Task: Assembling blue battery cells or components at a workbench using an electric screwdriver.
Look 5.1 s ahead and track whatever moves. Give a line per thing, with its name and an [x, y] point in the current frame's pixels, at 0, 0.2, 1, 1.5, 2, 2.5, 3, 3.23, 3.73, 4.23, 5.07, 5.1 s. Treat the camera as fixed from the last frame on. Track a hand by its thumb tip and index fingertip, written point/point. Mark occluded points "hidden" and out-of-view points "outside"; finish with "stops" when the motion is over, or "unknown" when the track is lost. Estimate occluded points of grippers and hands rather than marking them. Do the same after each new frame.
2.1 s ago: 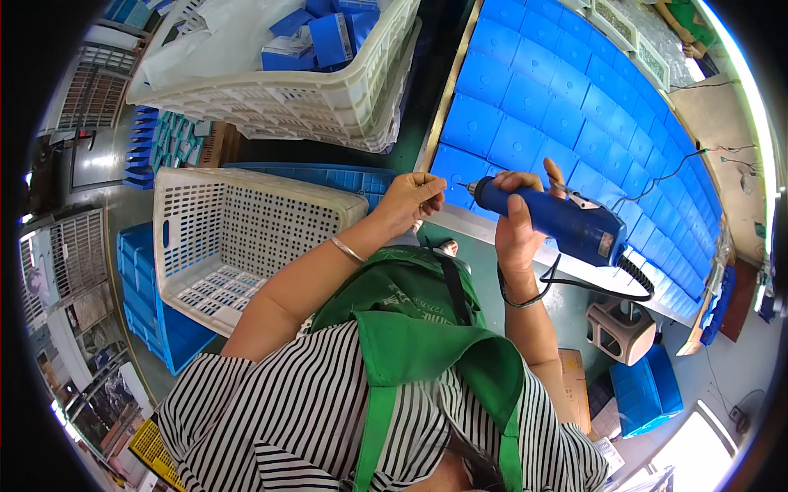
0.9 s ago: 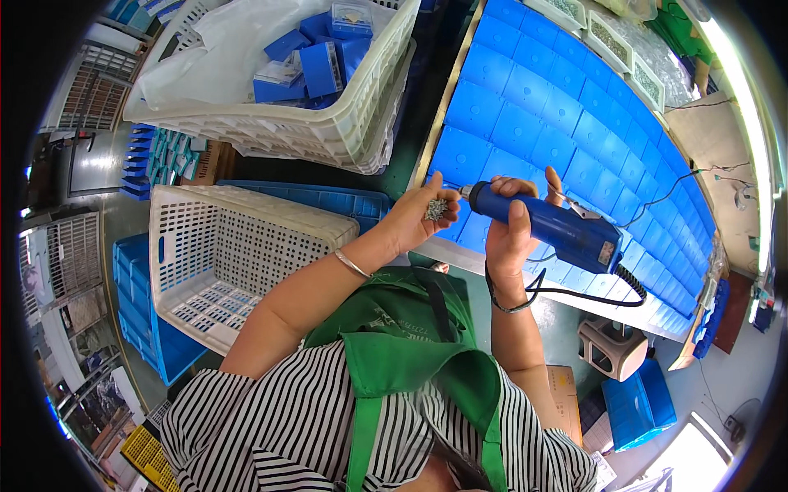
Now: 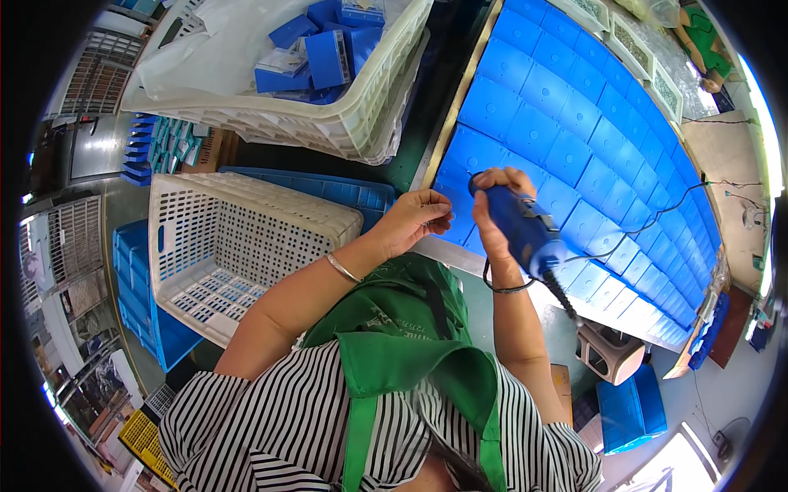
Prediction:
blue electric screwdriver: [520, 225] [526, 208] [587, 282] [588, 282] [591, 269] [573, 246] [595, 268] [605, 288] [605, 283] [596, 271] [633, 310] [633, 311]
handful of small screws: [431, 219] [431, 221] [467, 226] [472, 228] [479, 224] [475, 229] [476, 211] [497, 226] [509, 235] [508, 233] [543, 240] [544, 241]
left hand: [445, 205]/[446, 208] [449, 210]/[448, 208] [488, 206]/[486, 217] [497, 212]/[487, 227] [496, 203]/[498, 222] [488, 216]/[494, 221] [496, 211]/[494, 212] [517, 212]/[512, 220] [528, 219]/[529, 232] [521, 220]/[525, 226] [562, 228]/[557, 238] [564, 229]/[558, 239]
right hand: [472, 197]/[501, 171] [479, 184]/[509, 158] [563, 262]/[593, 227] [566, 262]/[592, 227] [576, 250]/[598, 224] [543, 209]/[580, 201] [571, 236]/[604, 218] [590, 264]/[617, 238] [592, 251]/[619, 242] [575, 236]/[607, 231] [627, 288]/[644, 270] [628, 290]/[644, 272]

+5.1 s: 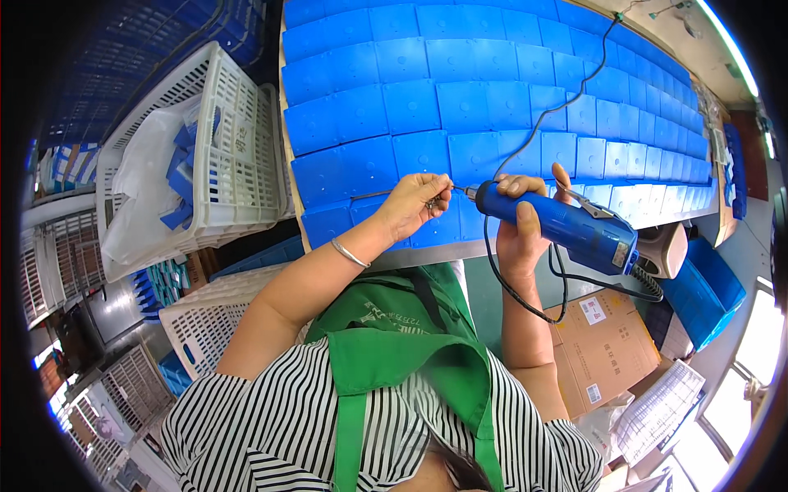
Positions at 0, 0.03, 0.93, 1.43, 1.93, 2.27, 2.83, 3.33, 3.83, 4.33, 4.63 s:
blue electric screwdriver: [559, 224] [561, 224] [550, 208] [571, 208] [608, 219] [606, 215] [612, 223] [595, 215] [607, 229] stops
handful of small screws: [433, 203] [436, 203] [448, 209] [450, 197] [485, 199] [485, 198] hidden hidden [455, 175] [476, 203] [482, 205]
left hand: [447, 178]/[450, 191] [449, 177]/[452, 191] [464, 195]/[470, 196] [465, 177]/[468, 184] [503, 177]/[501, 196] [499, 176]/[507, 190] [393, 53]/[409, 56] unknown
right hand: [522, 206]/[554, 164] [526, 207]/[557, 166] [509, 183]/[548, 160] [535, 183]/[565, 158] [587, 203]/[604, 175] [590, 199]/[603, 174] [597, 210]/[611, 175] [575, 202]/[590, 167] [588, 210]/[607, 181] [573, 208]/[597, 179] [578, 211]/[600, 183]

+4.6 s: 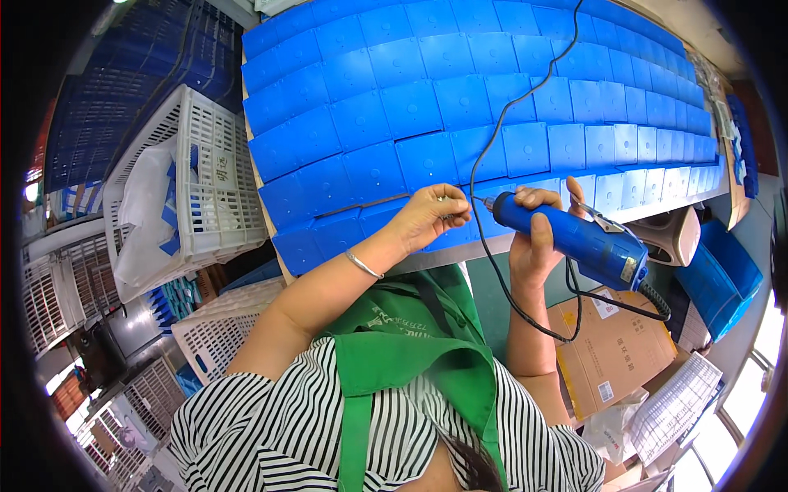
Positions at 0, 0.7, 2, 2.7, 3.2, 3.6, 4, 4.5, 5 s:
blue electric screwdriver: [571, 236] [578, 231] [547, 206] [615, 212] [610, 201] [595, 199] [588, 193] [643, 207] [652, 212]
handful of small screws: [445, 212] [453, 205] [446, 204] [492, 190] [501, 189] [495, 192] [497, 183] [526, 177] [540, 180]
left hand: [464, 203]/[465, 201] [466, 181]/[471, 189] [462, 189]/[465, 191] [505, 167]/[507, 180] [513, 169]/[518, 180] [510, 180]/[515, 181] [515, 173]/[515, 174] [542, 162]/[543, 166] [553, 162]/[553, 170]
right hand: [536, 217]/[569, 178] [545, 211]/[576, 170] [503, 177]/[542, 154] [584, 192]/[610, 161] [576, 176]/[606, 156] [564, 172]/[594, 156] [547, 168]/[576, 149] [621, 186]/[639, 161] [633, 190]/[647, 167]

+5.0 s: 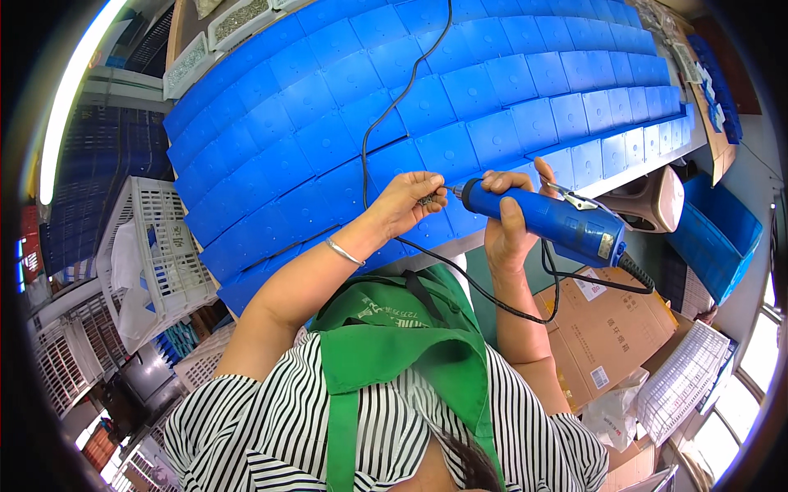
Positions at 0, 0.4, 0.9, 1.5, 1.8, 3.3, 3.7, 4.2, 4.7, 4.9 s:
blue electric screwdriver: [545, 219] [544, 220] [532, 205] [514, 209] [554, 196] [564, 188] [610, 184] [628, 172] [604, 166] [603, 167]
handful of small screws: [425, 199] [422, 201] [416, 198] [417, 199] [429, 191] [463, 177] [488, 170] [507, 159] [504, 166] [502, 165]
left hand: [438, 177]/[441, 185] [436, 178]/[439, 183] [427, 179]/[431, 183] [427, 181]/[431, 183] [443, 170]/[446, 178] [478, 162]/[477, 167] [504, 151]/[503, 162] [519, 144]/[524, 157] [513, 155]/[518, 157] [513, 154]/[517, 156]
right hand: [505, 201]/[538, 160] [502, 202]/[535, 161] [487, 182]/[528, 151] [472, 183]/[496, 157] [512, 174]/[543, 145] [520, 162]/[548, 140] [581, 165]/[602, 140] [604, 151]/[617, 130] [572, 143]/[596, 126] [566, 144]/[577, 133]

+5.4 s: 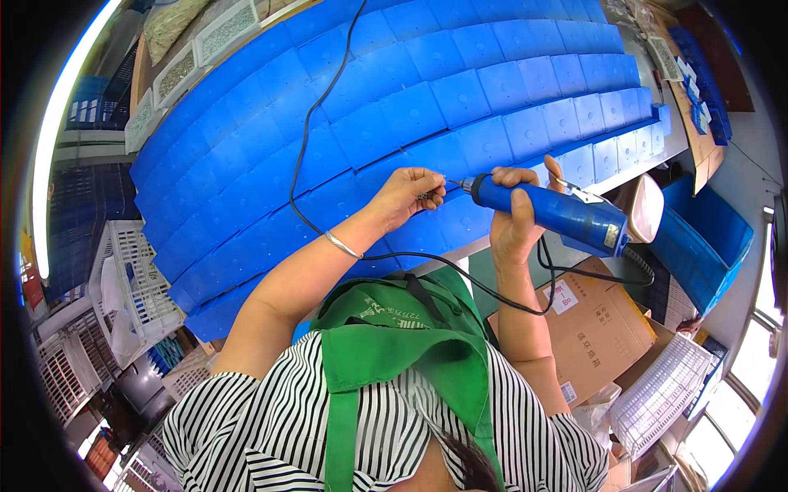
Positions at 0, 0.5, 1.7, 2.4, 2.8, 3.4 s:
blue electric screwdriver: [552, 212] [587, 205] [564, 191] [593, 192] [613, 189] [601, 181]
handful of small screws: [425, 196] [463, 191] [456, 188] [473, 178] [497, 172] [493, 174]
left hand: [439, 175]/[442, 186] [481, 172]/[478, 186] [465, 174]/[473, 177] [489, 161]/[488, 170] [514, 155]/[512, 168] [501, 162]/[510, 164]
right hand: [515, 192]/[548, 159] [558, 188]/[577, 158] [524, 169]/[545, 149] [561, 172]/[585, 147] [591, 171]/[606, 149] [571, 155]/[595, 141]

